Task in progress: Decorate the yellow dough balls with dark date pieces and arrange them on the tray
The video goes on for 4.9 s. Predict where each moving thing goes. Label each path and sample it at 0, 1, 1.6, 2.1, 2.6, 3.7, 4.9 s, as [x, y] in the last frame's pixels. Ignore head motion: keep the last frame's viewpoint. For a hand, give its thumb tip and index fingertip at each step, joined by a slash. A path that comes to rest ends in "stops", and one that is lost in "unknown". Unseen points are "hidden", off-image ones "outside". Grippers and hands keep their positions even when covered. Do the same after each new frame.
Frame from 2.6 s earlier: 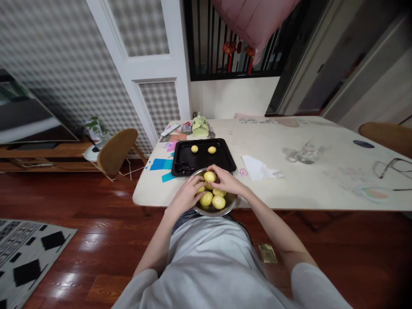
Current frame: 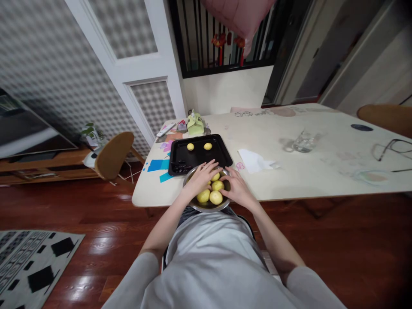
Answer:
yellow dough ball: [191, 147] [191, 147] [195, 151] [200, 155] [208, 183] stops
yellow dough ball: [208, 146] [208, 146] [208, 146] [208, 146] [208, 146] [208, 146] [204, 173]
left hand: [210, 185]/[222, 170] [205, 182]/[214, 171] [191, 152]/[196, 145] [201, 160]/[205, 153] [209, 189]/[214, 179] [209, 185]/[213, 180] [197, 179]/[202, 170]
right hand: [220, 189]/[219, 182] [217, 186]/[218, 180] [225, 179]/[218, 178] [225, 180]/[216, 179] [226, 180]/[217, 179] [218, 157]/[213, 154] [204, 177]/[198, 170]

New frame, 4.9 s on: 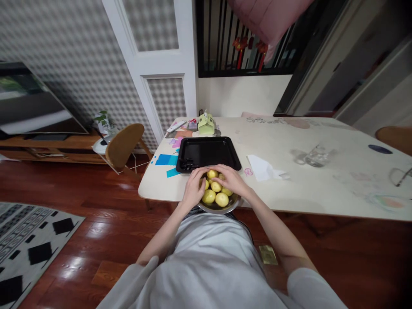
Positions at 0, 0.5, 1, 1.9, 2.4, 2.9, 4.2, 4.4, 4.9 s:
dark date piece: hidden hidden hidden [183, 166] [209, 179] stops
dark date piece: hidden hidden hidden hidden hidden hidden hidden [193, 167] [212, 188]
left hand: [204, 179]/[211, 171] [208, 180]/[215, 172] [180, 167]/[184, 159] [185, 165]/[188, 163] [209, 182]/[212, 180] [206, 179]/[208, 176] [185, 165]/[189, 164] [194, 169]/[197, 167] [213, 191]/[216, 194]
right hand: [211, 178]/[206, 170] [229, 185]/[224, 179] [233, 188]/[223, 182] stops

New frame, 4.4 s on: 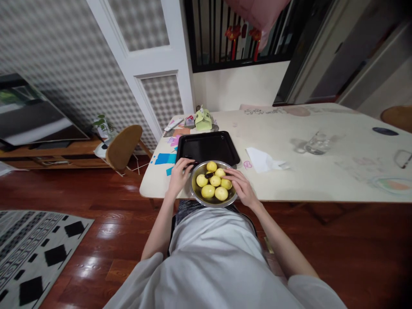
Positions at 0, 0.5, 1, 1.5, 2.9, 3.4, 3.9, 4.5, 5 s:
dark date piece: [192, 164] [212, 184] stops
dark date piece: hidden hidden hidden hidden [204, 169] [218, 184] stops
left hand: [192, 165]/[196, 163] [212, 186]/[216, 188] [189, 167]/[192, 163] [188, 166]/[190, 161] [202, 171]/[206, 171] [216, 188]/[219, 189] [196, 169]/[200, 169] [187, 167]/[190, 165] [187, 167]/[192, 163]

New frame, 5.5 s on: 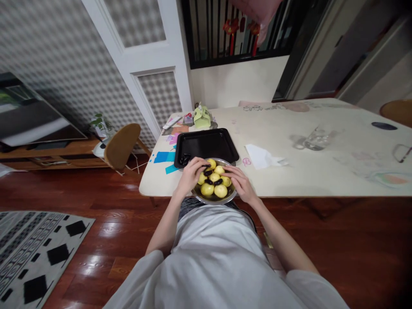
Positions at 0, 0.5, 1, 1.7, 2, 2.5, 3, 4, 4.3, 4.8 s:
dark date piece: [207, 166] [218, 171] stops
dark date piece: hidden hidden hidden hidden [191, 160] [220, 174] [224, 179] [224, 182] [222, 179] [222, 178]
left hand: [204, 166]/[210, 165] [217, 171]/[221, 171] [186, 159]/[191, 157] [195, 160]/[199, 160] [193, 158]/[197, 159] [219, 172]/[224, 173] [223, 176]/[230, 178] [226, 184]/[229, 181] [222, 184]/[225, 179] [217, 185]/[222, 176]

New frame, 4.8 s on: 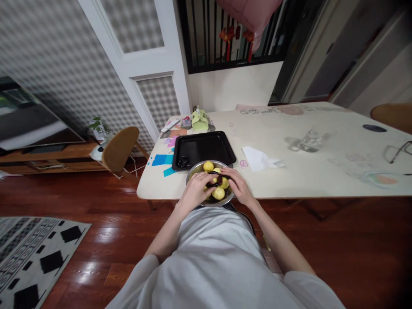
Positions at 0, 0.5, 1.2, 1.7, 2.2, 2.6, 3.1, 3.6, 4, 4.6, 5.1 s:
dark date piece: hidden hidden [184, 160] [185, 164] [206, 179] stops
dark date piece: hidden hidden hidden hidden hidden hidden hidden [184, 157] [204, 167] [207, 174] [208, 174]
left hand: [215, 187]/[219, 178] [190, 168]/[195, 164] [185, 163]/[187, 160] [193, 164]/[194, 159] [207, 182]/[211, 177] [207, 183]/[210, 177] [182, 161]/[186, 156] [184, 158]/[189, 156] [204, 169]/[208, 166] [205, 170]/[209, 170] [181, 162]/[184, 158]

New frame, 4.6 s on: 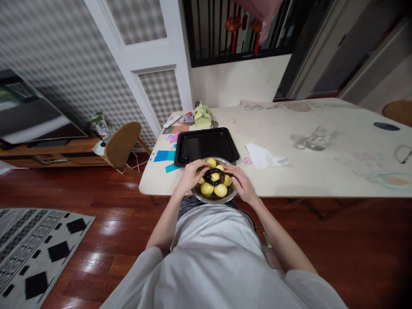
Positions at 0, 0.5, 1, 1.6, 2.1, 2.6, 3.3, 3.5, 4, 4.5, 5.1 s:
dark date piece: hidden hidden [188, 157] [218, 174] stops
left hand: [208, 168]/[211, 167] [183, 158]/[186, 155] [187, 158]/[192, 157] [218, 176]/[223, 173] [208, 168]/[212, 165] [192, 164]/[195, 162] [193, 164]/[197, 162] [190, 163]/[193, 163] [184, 161]/[188, 161] [210, 168]/[212, 168] [212, 173]/[213, 172]

